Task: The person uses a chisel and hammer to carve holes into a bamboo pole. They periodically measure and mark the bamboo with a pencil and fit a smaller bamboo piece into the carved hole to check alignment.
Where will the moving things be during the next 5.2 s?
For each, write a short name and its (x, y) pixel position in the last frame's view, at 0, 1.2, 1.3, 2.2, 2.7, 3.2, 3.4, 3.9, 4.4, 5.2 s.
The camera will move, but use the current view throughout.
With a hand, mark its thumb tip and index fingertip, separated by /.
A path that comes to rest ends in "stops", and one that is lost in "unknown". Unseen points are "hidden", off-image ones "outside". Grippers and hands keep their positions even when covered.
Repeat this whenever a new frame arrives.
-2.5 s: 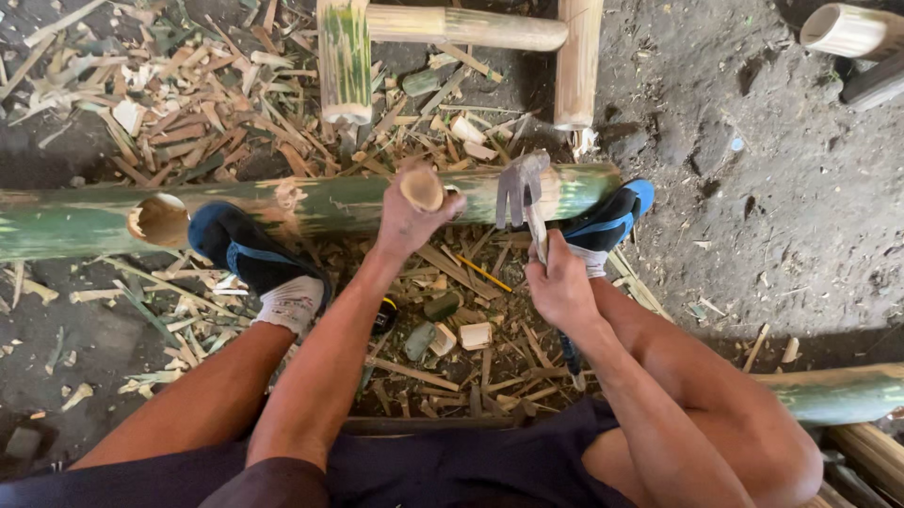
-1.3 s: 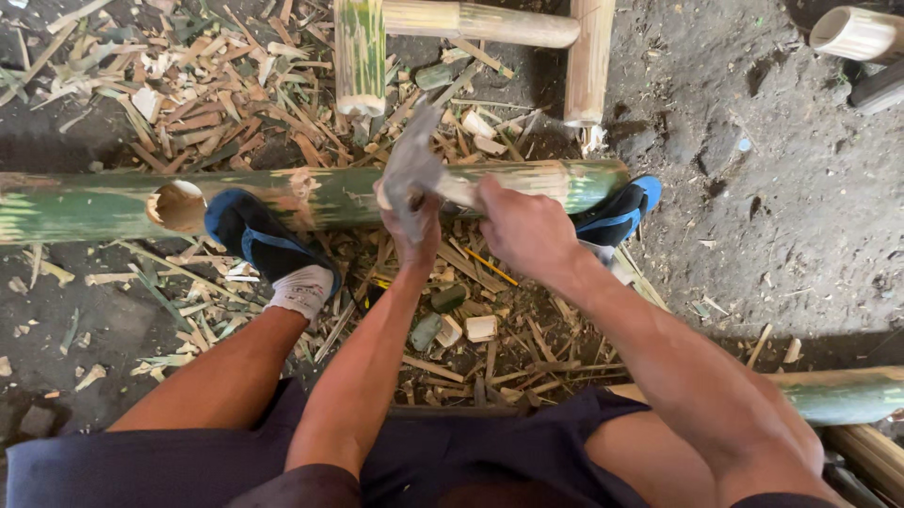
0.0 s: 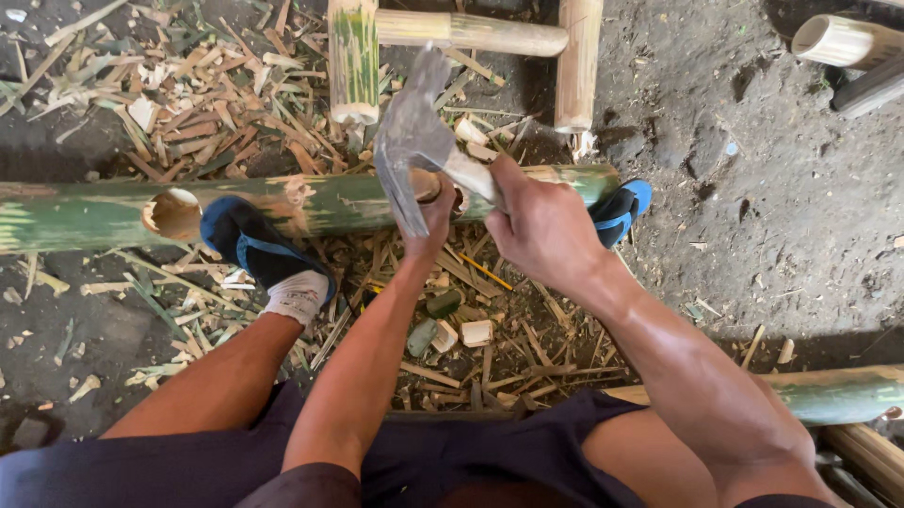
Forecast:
claw hammer: (463, 169) (543, 224) (547, 225) (529, 183) (494, 220) (513, 227) (516, 222) (544, 212) (489, 181) (511, 153)
wooden-handled chisel: (425, 189) (468, 161) (439, 142) (454, 188) (455, 219) (450, 220) (433, 189) (429, 181) (449, 194) (462, 185)
left hand: (448, 179)/(432, 172) (482, 179)/(493, 159) (467, 143)/(439, 108) (495, 199)/(489, 175) (482, 226)/(481, 205) (460, 202)/(477, 204) (448, 189)/(443, 168) (460, 172)/(449, 165) (479, 185)/(479, 182) (479, 190)/(475, 183)
right hand: (499, 214)/(505, 193) (540, 256)/(543, 249) (545, 258)/(545, 253) (542, 226)/(543, 212) (522, 246)/(537, 220) (524, 255)/(531, 240) (524, 261)/(536, 244) (544, 244)/(554, 232) (523, 221)/(533, 206) (537, 207)/(543, 194)

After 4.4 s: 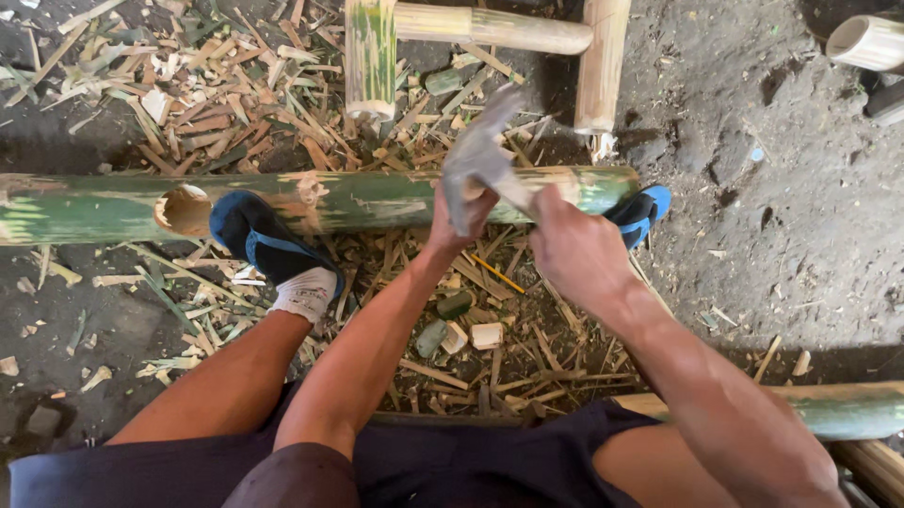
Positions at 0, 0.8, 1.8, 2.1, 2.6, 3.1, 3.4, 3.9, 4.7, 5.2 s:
claw hammer: (508, 183) (534, 155) (546, 187) (518, 220) (543, 203) (503, 168) (497, 197) (515, 211) (521, 217) (525, 274)
wooden-handled chisel: (465, 195) (479, 185) (462, 209) (445, 191) (450, 160) (452, 178) (462, 200) (427, 169) (445, 198) (456, 188)
left hand: (497, 186)/(496, 182) (496, 190)/(492, 183) (485, 229)/(490, 201) (460, 184)/(469, 179) (487, 170)/(464, 141) (485, 183)/(473, 162) (488, 207)/(479, 189) (473, 182)/(461, 161) (442, 182)/(453, 172) (487, 192)/(458, 158)
right hand: (543, 225)/(554, 211) (559, 213)/(566, 199) (562, 239)/(571, 215) (533, 254)/(542, 238) (537, 227)/(555, 222) (532, 215)/(541, 191) (523, 232)/(532, 215) (524, 249)/(534, 228) (537, 251)/(546, 228) (537, 291)/(541, 272)

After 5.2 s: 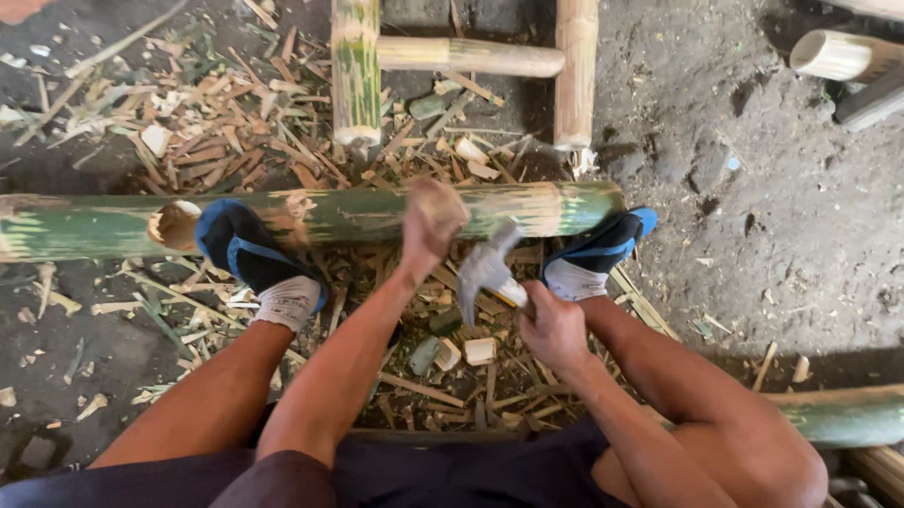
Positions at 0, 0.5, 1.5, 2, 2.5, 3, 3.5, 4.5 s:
claw hammer: (508, 289) (546, 323) (537, 389) (500, 312) (493, 343) (508, 390) (464, 317) (543, 319)
wooden-handled chisel: (438, 209) (458, 270) (456, 263) (455, 262) (452, 269) (448, 265) (443, 251) (454, 177)
left hand: (467, 212)/(439, 180) (473, 302)/(504, 301) (467, 294)/(475, 272) (465, 285)/(470, 251) (452, 305)/(479, 287) (454, 303)/(469, 272) (453, 254)/(459, 234) (480, 192)/(459, 145)
right hand: (521, 306)/(524, 288) (534, 326)/(540, 312) (497, 346)/(507, 338) (497, 327)/(510, 320) (491, 356)/(501, 348) (478, 345)/(491, 340) (458, 322)/(480, 317) (534, 324)/(539, 307)

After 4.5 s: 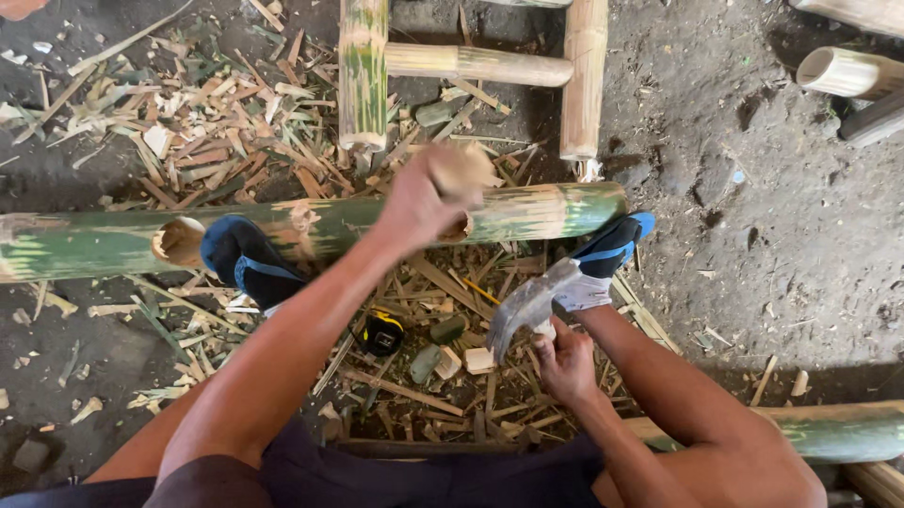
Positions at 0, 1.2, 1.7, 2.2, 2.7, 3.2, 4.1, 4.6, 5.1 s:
claw hammer: (542, 325) (506, 340) (525, 413) (489, 356) (509, 333) (517, 331) (532, 311) (537, 348) (534, 338)
wooden-handled chisel: (455, 181) (476, 277) (476, 274) (468, 270) (474, 265) (477, 264) (486, 275) (492, 265) (487, 253)
left hand: (481, 197)/(460, 148) (471, 292)/(496, 284) (463, 280)/(493, 276) (464, 298)/(484, 287) (469, 285)/(492, 267) (472, 286)/(495, 266) (469, 288)/(509, 280) (500, 289)/(524, 284) (487, 276)/(517, 261)
right hand: (533, 330)/(538, 312) (501, 359)/(524, 356) (500, 354)/(506, 351) (488, 370)/(505, 356) (505, 343)/(520, 330) (510, 347)/(513, 332) (527, 324)/(530, 313) (525, 350)/(530, 335) (519, 329)/(519, 314)

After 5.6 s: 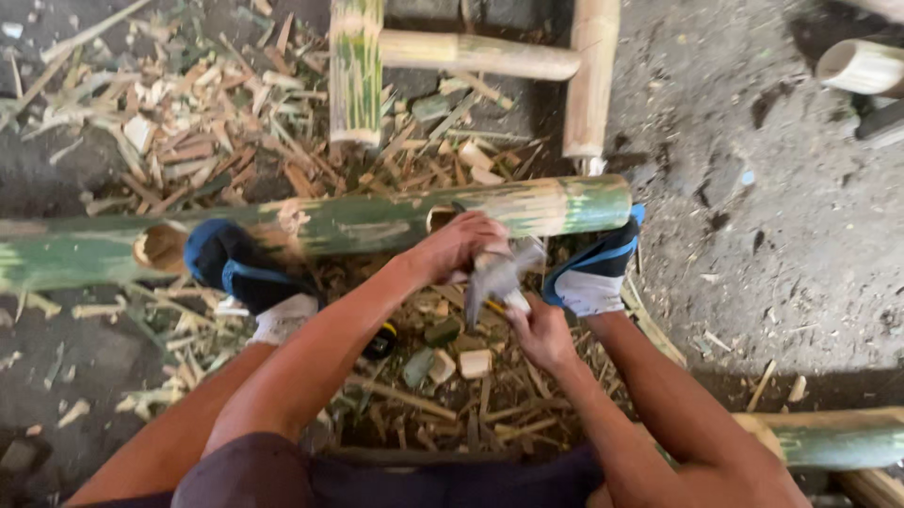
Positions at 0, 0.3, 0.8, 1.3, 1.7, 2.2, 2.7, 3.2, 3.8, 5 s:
claw hammer: (514, 298) (517, 331) (498, 347) (483, 376) (468, 383) (478, 303) (555, 327) (543, 339) (530, 346) (602, 338)
wooden-handled chisel: (482, 247) (460, 272) (435, 275) (431, 272) (434, 272) (436, 260) (492, 267) (489, 266) (477, 263) (507, 197)
left hand: (482, 278)/(498, 266) (452, 296)/(482, 291) (433, 312)/(453, 283) (436, 294)/(445, 277) (433, 280)/(449, 269) (446, 273)/(463, 250) (509, 289)/(533, 283) (499, 285)/(523, 280) (482, 289)/(509, 270) (524, 222)/(509, 170)
right hand: (521, 332)/(525, 334) (513, 349)/(524, 337) (491, 363)/(499, 345) (469, 392)/(496, 373) (455, 377)/(480, 364) (477, 320)/(497, 306) (546, 339)/(546, 329) (534, 350)/(536, 334) (514, 336)/(509, 324) (562, 328)/(574, 319)

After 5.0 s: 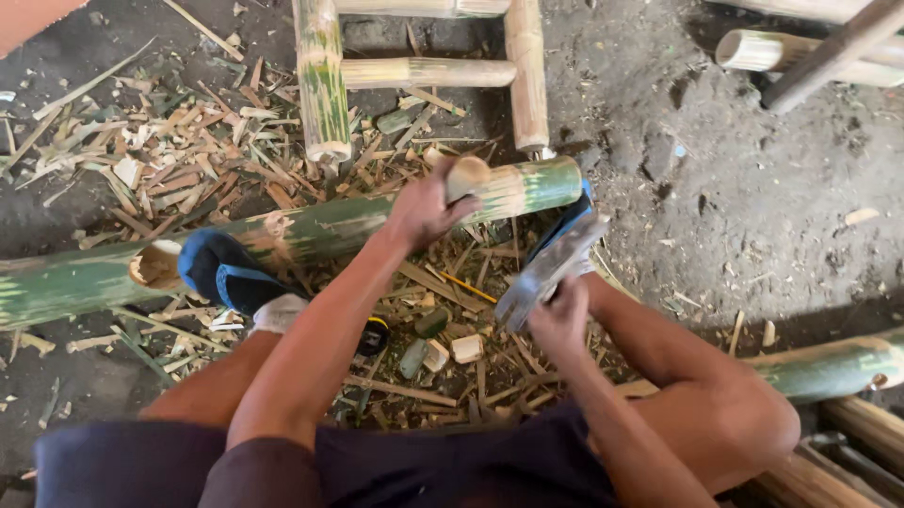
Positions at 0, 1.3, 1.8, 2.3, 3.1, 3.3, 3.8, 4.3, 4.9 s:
claw hammer: (551, 285) (698, 242) (662, 241) (571, 227) (574, 225) (580, 247) (566, 244) (566, 224) (574, 265)
wooden-handled chisel: (459, 183) (511, 278) stops
green bamboo pole with carved holes: (299, 237) (369, 256) (368, 246) (372, 240) (370, 240) (381, 226) (370, 236) (378, 234) (366, 239)
left hand: (474, 200)/(455, 158) (534, 259)/(551, 200) (534, 265)/(547, 204) (531, 259)/(550, 202) (532, 255)/(553, 200) (540, 253)/(557, 195) (535, 260)/(549, 200) (537, 252)/(557, 195) (535, 263)/(548, 204)
right hand: (516, 282)/(526, 273) (769, 234)/(748, 240) (679, 224)/(671, 223) (603, 214)/(598, 223) (610, 206)/(604, 212) (619, 241)/(611, 247) (612, 234)/(606, 241) (594, 199)/(588, 211) (625, 250)/(615, 249)

